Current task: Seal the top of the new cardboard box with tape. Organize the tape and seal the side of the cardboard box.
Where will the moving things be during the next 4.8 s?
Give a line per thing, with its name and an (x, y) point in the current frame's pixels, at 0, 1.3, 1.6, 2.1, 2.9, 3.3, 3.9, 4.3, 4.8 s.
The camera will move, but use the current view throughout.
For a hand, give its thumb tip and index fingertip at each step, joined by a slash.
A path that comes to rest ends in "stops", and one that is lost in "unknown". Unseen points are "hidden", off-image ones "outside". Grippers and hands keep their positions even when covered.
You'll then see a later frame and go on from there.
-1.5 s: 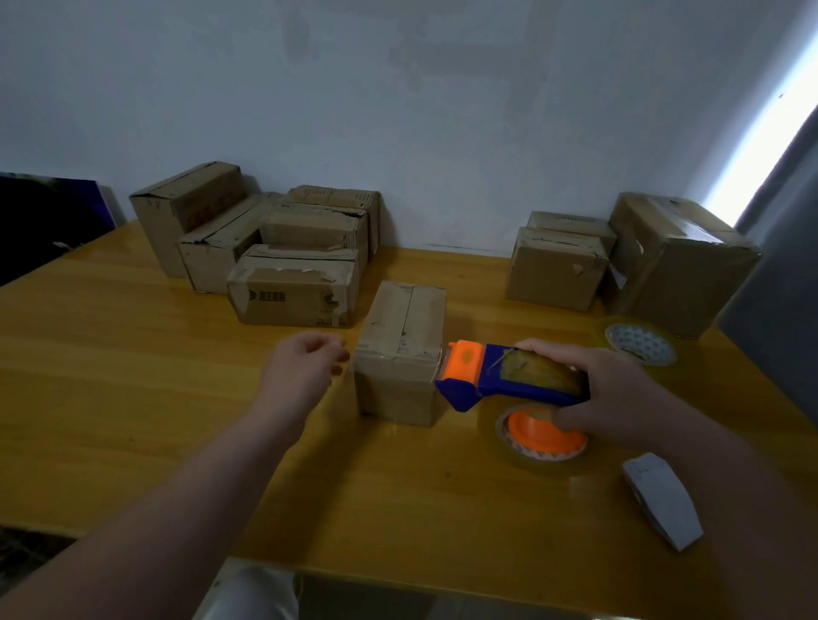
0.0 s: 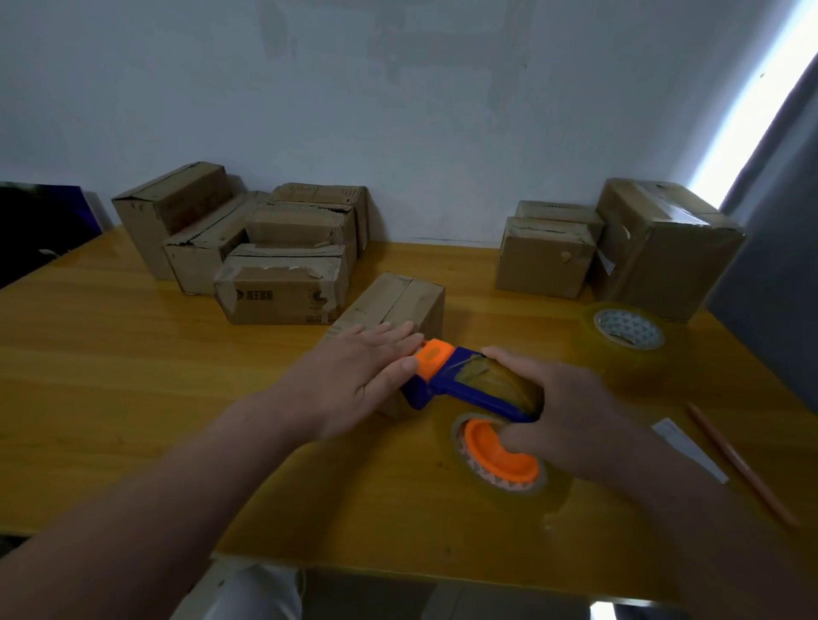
small plain cardboard box: (392, 335) (395, 334) (393, 336) (392, 337) (393, 330) (395, 339) (354, 388) (369, 432) (376, 437)
orange and blue tape dispenser: (486, 409) (496, 432) (519, 381) (528, 370) stops
left hand: (419, 360)/(429, 327) (404, 337)/(426, 325) (399, 355)/(428, 320) (371, 365)/(425, 314) (407, 350)/(409, 344) (402, 394)/(418, 309) (398, 274)/(413, 278) (414, 312)/(409, 280) (389, 375)/(381, 399)
right hand: (485, 436)/(472, 339) (474, 411)/(457, 388) (489, 377)/(493, 327) (496, 386)/(502, 327) (473, 348)/(470, 301) (454, 340)/(441, 293) (415, 345)/(403, 319) (426, 363)/(402, 357) (402, 385)/(390, 374)

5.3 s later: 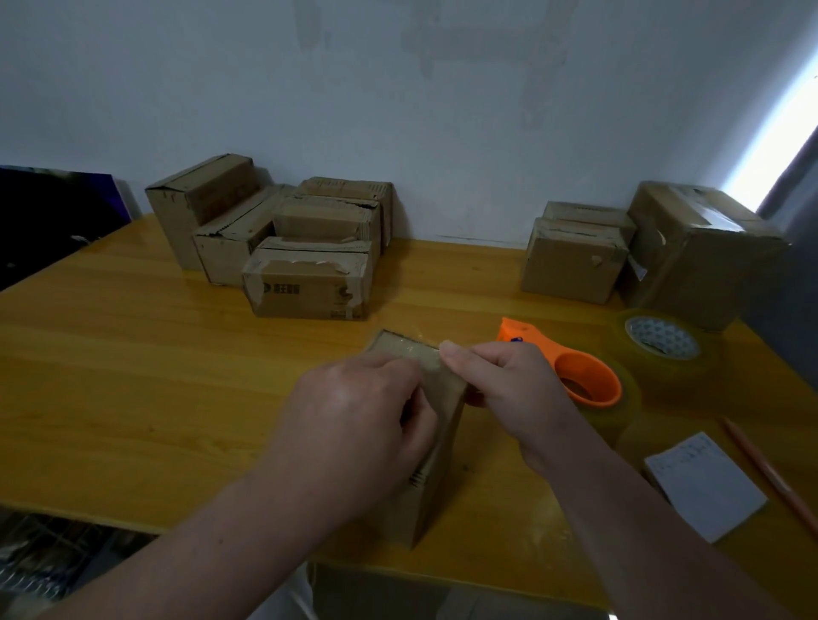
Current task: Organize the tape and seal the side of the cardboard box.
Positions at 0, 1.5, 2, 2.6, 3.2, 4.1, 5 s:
small plain cardboard box: (406, 437) (396, 434) (399, 432) (413, 373) (426, 369) (430, 370) (433, 375)
left hand: (425, 385)/(419, 404) (413, 363)/(409, 297) (417, 366)/(435, 316) (408, 366)/(396, 314) (343, 376)/(414, 336) (353, 359)/(415, 344) (377, 355)/(417, 348)
right hand: (440, 344)/(437, 390) (426, 320)/(417, 314) (428, 296)/(435, 287) (409, 271)/(403, 239) (386, 415)/(377, 389) (410, 460)/(366, 400) (453, 446)/(425, 414)

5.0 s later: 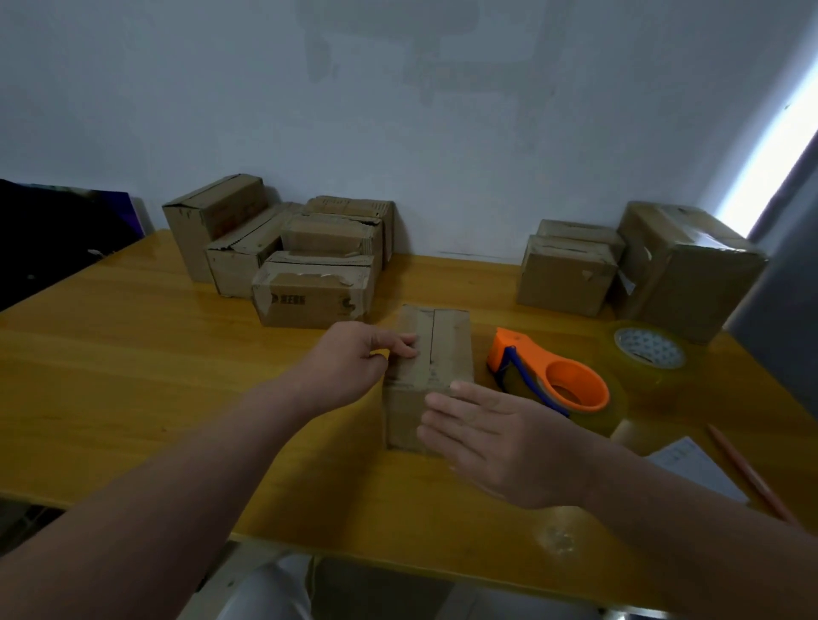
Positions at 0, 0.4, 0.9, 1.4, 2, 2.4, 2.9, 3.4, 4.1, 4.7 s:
small plain cardboard box: (429, 377) (438, 380) (416, 381) (425, 364) (419, 342) stops
orange and blue tape dispenser: (553, 382) (551, 385) (551, 359) (539, 353) (557, 346) (537, 341) (524, 345) (559, 351) (529, 375) (525, 378)
left hand: (378, 360)/(416, 354) (490, 357)/(429, 313) (394, 380)/(429, 307) (466, 357)/(482, 327) (417, 333)/(442, 314) (456, 284)/(459, 303) (425, 313)/(432, 319) (358, 314)/(356, 323) (369, 339)/(369, 355) (368, 321)/(377, 314)
right hand: (449, 445)/(423, 415) (538, 377)/(546, 361) (548, 343)/(551, 313) (524, 356)/(554, 325) (564, 381)/(573, 315) (546, 380)/(549, 301) (532, 383)/(529, 300) (571, 380)/(550, 305) (544, 404)/(522, 335) (540, 407)/(522, 334)

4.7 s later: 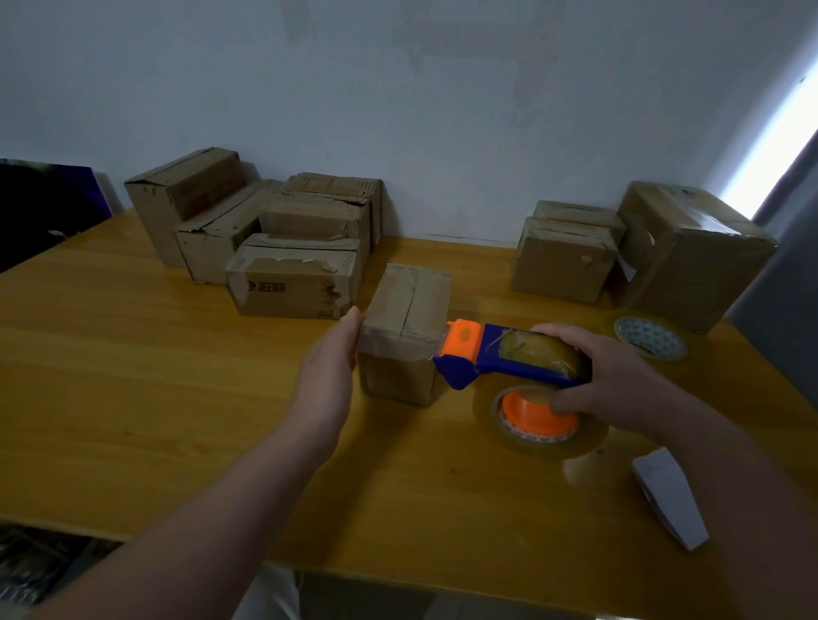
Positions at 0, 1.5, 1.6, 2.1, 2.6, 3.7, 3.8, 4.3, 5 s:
orange and blue tape dispenser: (524, 377) (490, 395) (489, 396) (565, 421) (498, 407) (538, 352) (535, 368) (539, 376) (539, 376)
left hand: (351, 314)/(363, 305) (426, 351)/(424, 316) (420, 350)/(421, 316) (411, 331)/(420, 314) (415, 313)/(409, 335) (379, 353)/(429, 303) (382, 349)/(428, 304) (394, 332)/(416, 318) (376, 349)/(419, 320)
right hand: (539, 407)/(520, 327) (480, 420)/(483, 345) (479, 421)/(482, 343) (542, 439)/(540, 353) (474, 403)/(467, 347) (524, 350)/(544, 301) (522, 370)/(536, 315) (423, 390)/(440, 317) (420, 384)/(422, 356)

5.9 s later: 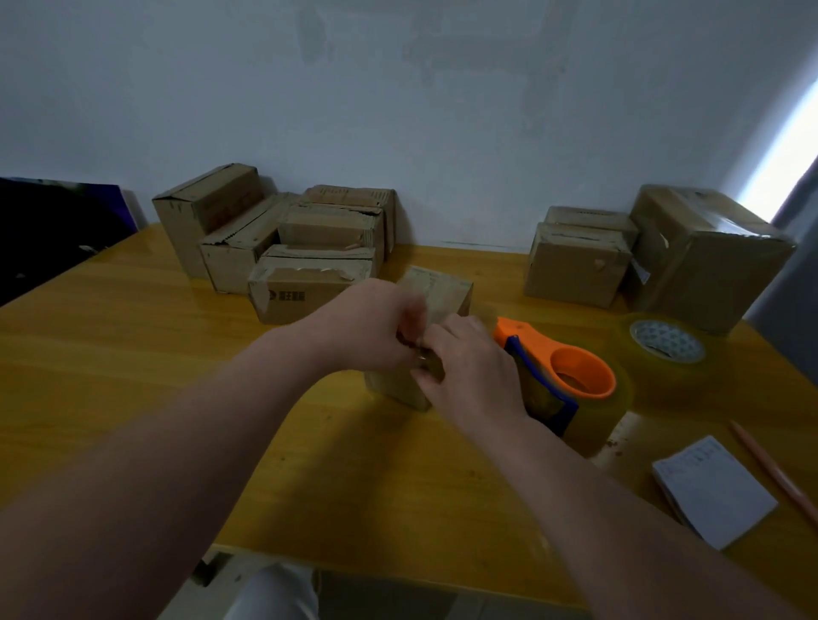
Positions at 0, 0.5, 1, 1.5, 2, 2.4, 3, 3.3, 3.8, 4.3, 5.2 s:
small plain cardboard box: (418, 336) (412, 338) (410, 324) (415, 380) (418, 384) (421, 384) (427, 351) (432, 368) (434, 371) stops
left hand: (414, 348)/(420, 337) (420, 279)/(429, 304) (422, 279)/(417, 246) (431, 317)/(420, 273) (442, 313)/(444, 270) (438, 315)/(448, 297) (417, 349)/(419, 267) (372, 360)/(414, 352) (398, 332)/(422, 360) stops
right hand: (416, 373)/(423, 349) (416, 355)/(421, 349) (470, 258)/(477, 290) (434, 281)/(440, 287) (442, 287)/(439, 293) (437, 284)/(434, 301) (418, 297)/(415, 297) (387, 394)/(385, 376) (424, 452)/(396, 370) (436, 454)/(403, 373) (415, 482)/(369, 434)

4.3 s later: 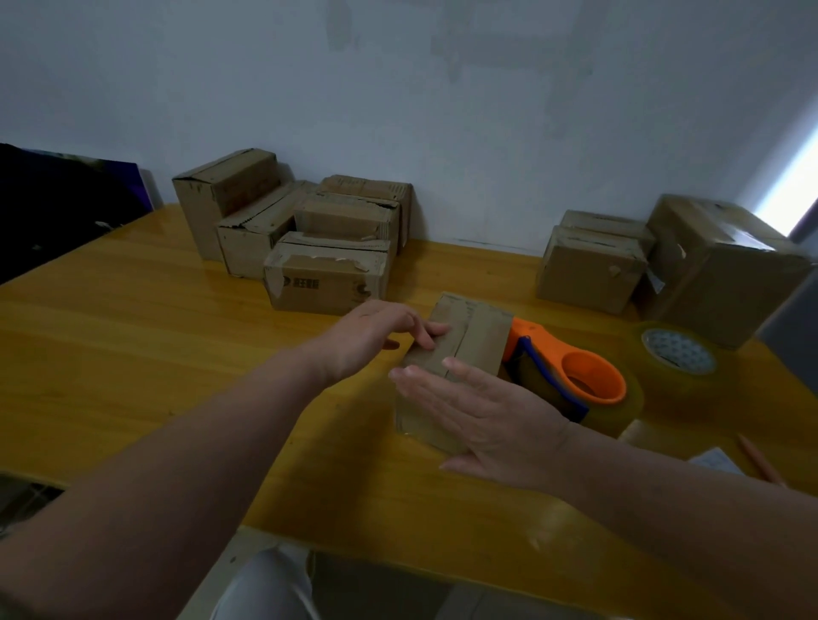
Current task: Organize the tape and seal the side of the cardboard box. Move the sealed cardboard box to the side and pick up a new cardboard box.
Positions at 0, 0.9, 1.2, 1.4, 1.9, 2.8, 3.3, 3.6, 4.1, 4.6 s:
small plain cardboard box: (454, 371) (454, 369) (458, 369) (453, 368) (509, 255) (592, 292) (622, 295) stops
worn cardboard box with black print: (327, 275) (327, 275) (327, 275) (327, 275) (327, 275) (327, 275) (327, 275) (327, 275) (328, 273) (376, 305)
left hand: (418, 321)/(439, 355) (420, 319)/(440, 353) (415, 306)/(439, 342) (398, 286)/(430, 303) (369, 243)/(376, 233) (416, 259)/(424, 248) (416, 261)/(422, 251) (409, 264)/(420, 254) (372, 246)/(339, 234) (392, 286)/(372, 265)
right hand: (444, 448)/(416, 366) (422, 474)/(379, 424) (456, 427)/(400, 394) (481, 400)/(380, 380) (498, 291)/(438, 244) (545, 287)/(542, 256) (591, 299)/(569, 261) (575, 292)/(570, 259) (472, 286)/(457, 282) (420, 304)/(421, 294)

